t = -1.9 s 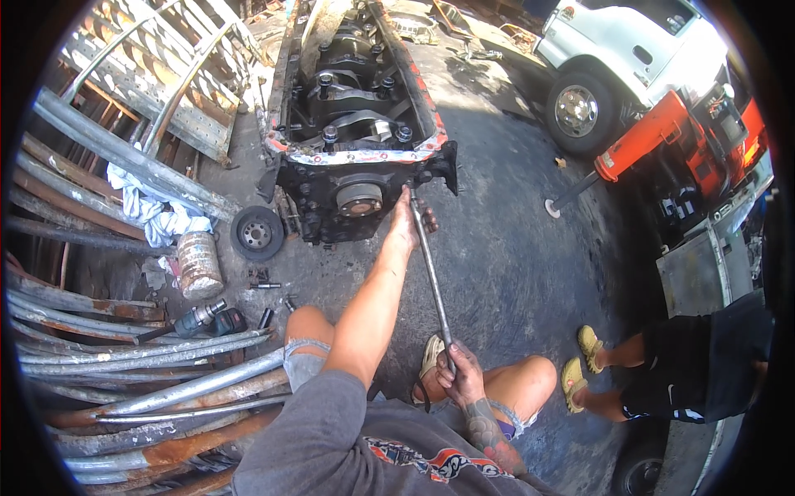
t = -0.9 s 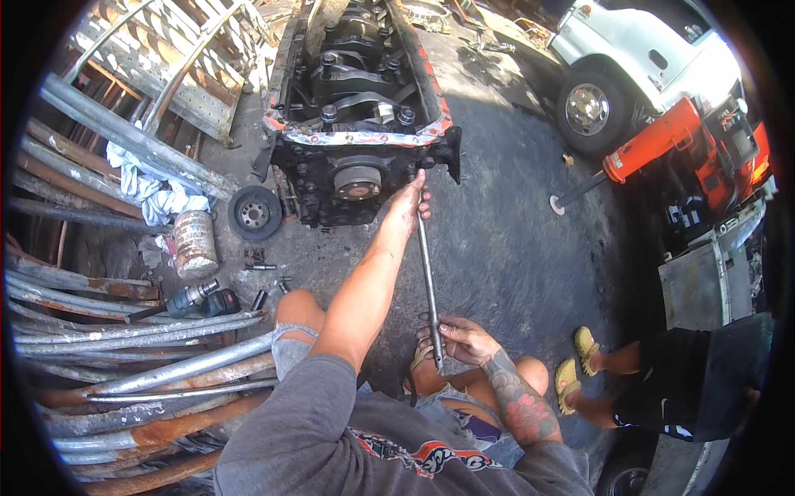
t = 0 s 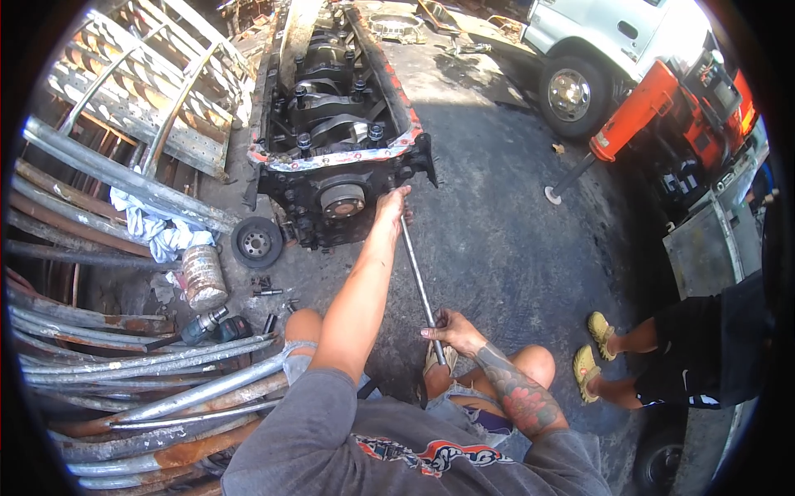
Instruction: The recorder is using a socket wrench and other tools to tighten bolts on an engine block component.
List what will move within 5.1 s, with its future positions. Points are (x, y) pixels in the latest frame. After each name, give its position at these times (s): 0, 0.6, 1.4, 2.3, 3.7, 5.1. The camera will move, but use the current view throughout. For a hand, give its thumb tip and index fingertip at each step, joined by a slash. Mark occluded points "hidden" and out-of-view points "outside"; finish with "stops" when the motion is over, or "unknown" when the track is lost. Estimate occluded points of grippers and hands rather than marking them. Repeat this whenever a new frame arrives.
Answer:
long steel socket wrench: (419, 279) (419, 273) (343, 260) (295, 293) (291, 299) (341, 288)
left hand: (408, 187)/(406, 194) (388, 185)/(400, 198) (359, 226)/(349, 241) (293, 273)/(294, 289) (293, 281)/(294, 295) (352, 269)/(349, 288)
right hand: (422, 331)/(428, 326) (427, 327)/(434, 322) (430, 296)/(432, 291) (396, 177)/(391, 188) (387, 179)/(381, 190) (367, 330)/(366, 295)

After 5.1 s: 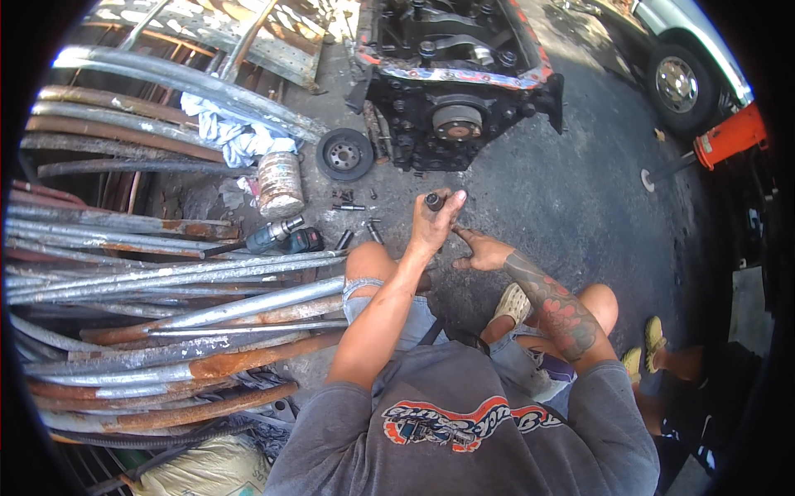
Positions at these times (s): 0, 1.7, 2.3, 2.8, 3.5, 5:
long steel socket wrench: (445, 217) (496, 230) (495, 222) (495, 223) (493, 224) (490, 228)
left hand: (462, 199)/(453, 219) (500, 147)/(498, 154) stops
right hand: (455, 267)/(461, 229) (493, 287)/(489, 284) (491, 282)/(493, 280) (489, 282)/(489, 280) (490, 277)/(491, 272) (484, 281)/(486, 274)

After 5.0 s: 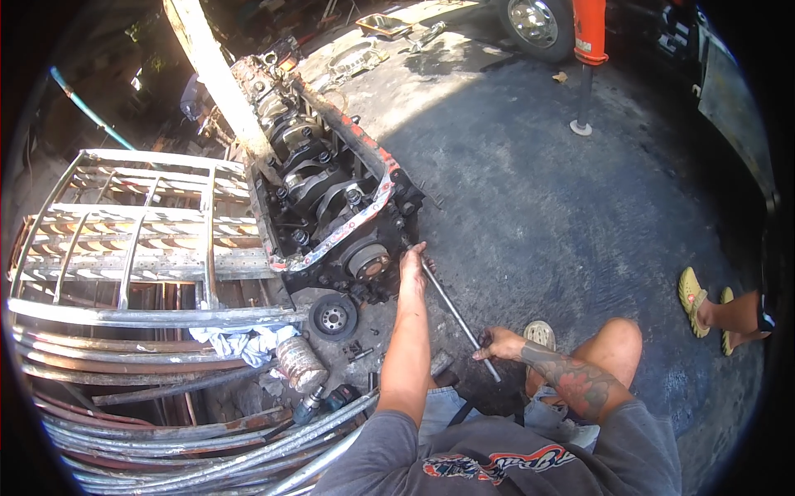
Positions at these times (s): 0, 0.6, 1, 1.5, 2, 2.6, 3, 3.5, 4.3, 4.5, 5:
long steel socket wrench: (453, 311) (453, 310) (457, 311) (456, 309) (460, 319) (469, 307) (467, 308) (435, 349) (446, 353) (440, 357) (435, 359)
small dark bolt: hidden hidden hidden hidden hidden hidden hidden (415, 241) (416, 231) (408, 241) (425, 259)
left hand: (419, 243)/(419, 247) (421, 244)/(421, 247) (416, 243)/(417, 250) (396, 238)/(409, 251) (460, 270)/(453, 269) (479, 300)/(476, 294) (477, 299)/(472, 294) (440, 334)/(437, 331) (451, 339)/(444, 336) (452, 341)/(445, 337) (445, 343)/(439, 339)
right hand: (473, 356)/(476, 347) (470, 351)/(474, 342) (472, 349)/(476, 342) (469, 344)/(474, 335) (471, 292)/(472, 282) (468, 305)/(468, 294) (480, 280)/(483, 277) (415, 233)/(410, 251) (415, 224)/(410, 236) (407, 232)/(406, 236) (421, 259)/(424, 264)

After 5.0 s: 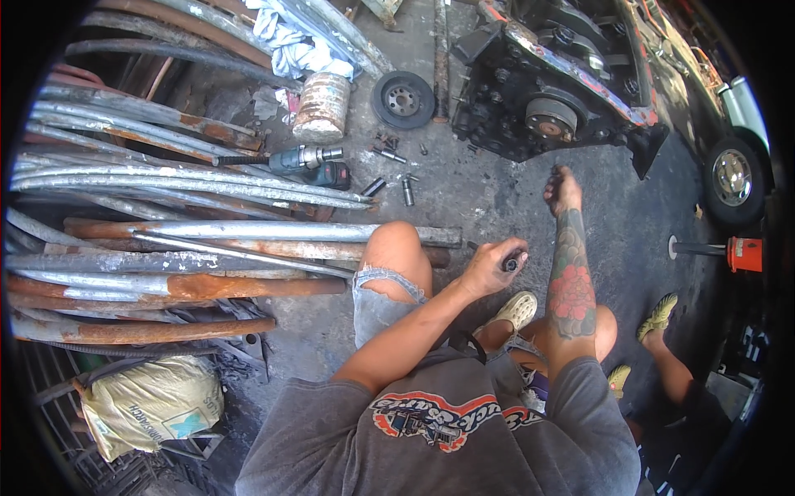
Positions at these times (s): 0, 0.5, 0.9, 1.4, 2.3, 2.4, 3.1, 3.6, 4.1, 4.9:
long steel socket wrench: (499, 259) (465, 257) (497, 238) (499, 224) (491, 242) (503, 241) (512, 230) (517, 228) (516, 226) (574, 200)
left hand: (524, 259)/(525, 250) (483, 246)/(482, 239) (511, 235)/(512, 226) (512, 199)/(510, 193) (518, 152)/(510, 153) (522, 159)/(517, 161) (528, 140)/(518, 143) (525, 136)/(526, 143) (528, 139)/(525, 155) (529, 140)/(524, 148)
right hand: (553, 168)/(549, 174) (448, 179)/(448, 185) (519, 216)/(522, 213) (530, 267)/(533, 254) (464, 304)/(461, 312) (469, 302)/(464, 313) (497, 276)/(488, 275) (506, 289)/(498, 287) (503, 285)/(496, 283) (608, 247)/(610, 243)

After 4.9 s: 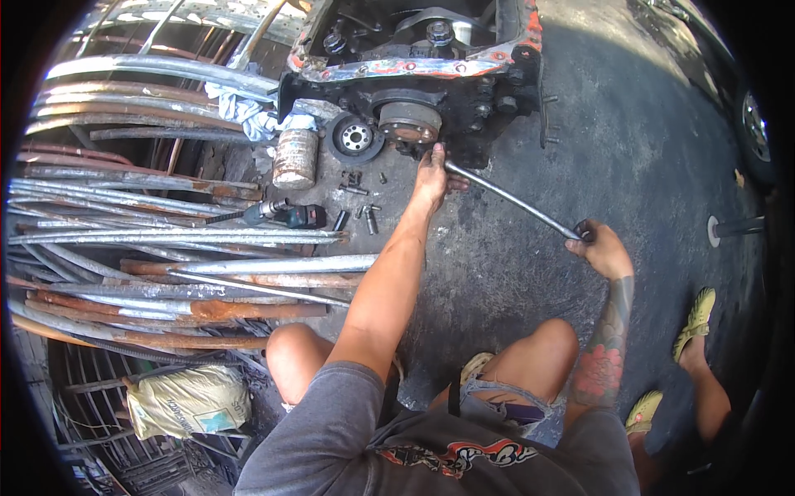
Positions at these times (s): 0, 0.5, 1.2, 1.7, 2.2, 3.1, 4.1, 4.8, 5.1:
long steel socket wrench: (507, 196) (474, 237) (455, 243) (460, 241) (447, 250) (447, 242) (454, 243) (451, 252) (442, 250)
left hand: (435, 145)/(444, 154) (430, 142)/(455, 154) (468, 148)/(471, 155) (471, 148)/(477, 151) (466, 150)/(475, 151) (466, 147)/(470, 151) (465, 151)/(479, 152) (481, 150)/(479, 150) (464, 152)/(475, 152)
right hand: (566, 246)/(574, 239) (509, 320)/(499, 307) (425, 319)/(452, 311) (438, 319)/(449, 320) (423, 319)/(432, 317) (425, 310)/(429, 302) (429, 318)/(445, 312) (429, 311)/(436, 303) (423, 308)/(426, 302)

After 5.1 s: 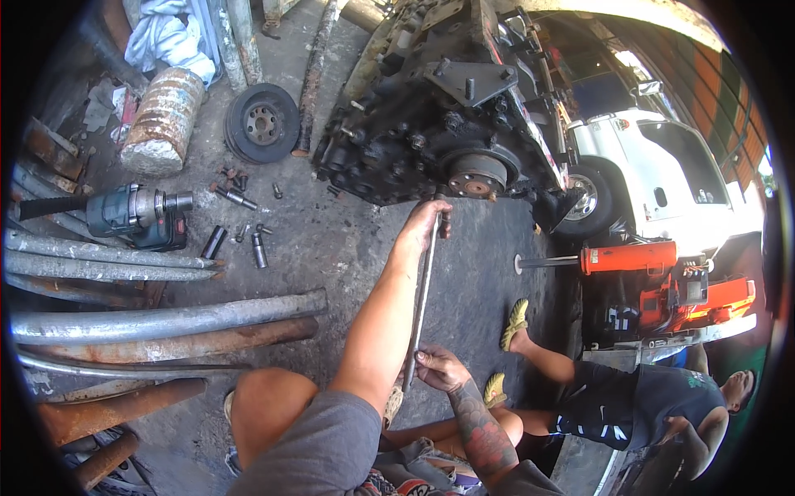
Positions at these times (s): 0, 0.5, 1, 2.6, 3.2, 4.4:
long steel socket wrench: (422, 295) (419, 297) hidden hidden hidden (412, 280)
left hand: (452, 207)/(454, 209) (457, 204)/(451, 205) (452, 198)/(436, 202) (410, 228)/(420, 252) (423, 227)/(426, 243) (422, 170)/(426, 188)
right hand: (420, 355)/(402, 348) (411, 355)/(400, 345) (404, 355)/(405, 342) (424, 229)/(428, 223) (422, 254)/(432, 236) (401, 349)/(393, 343)

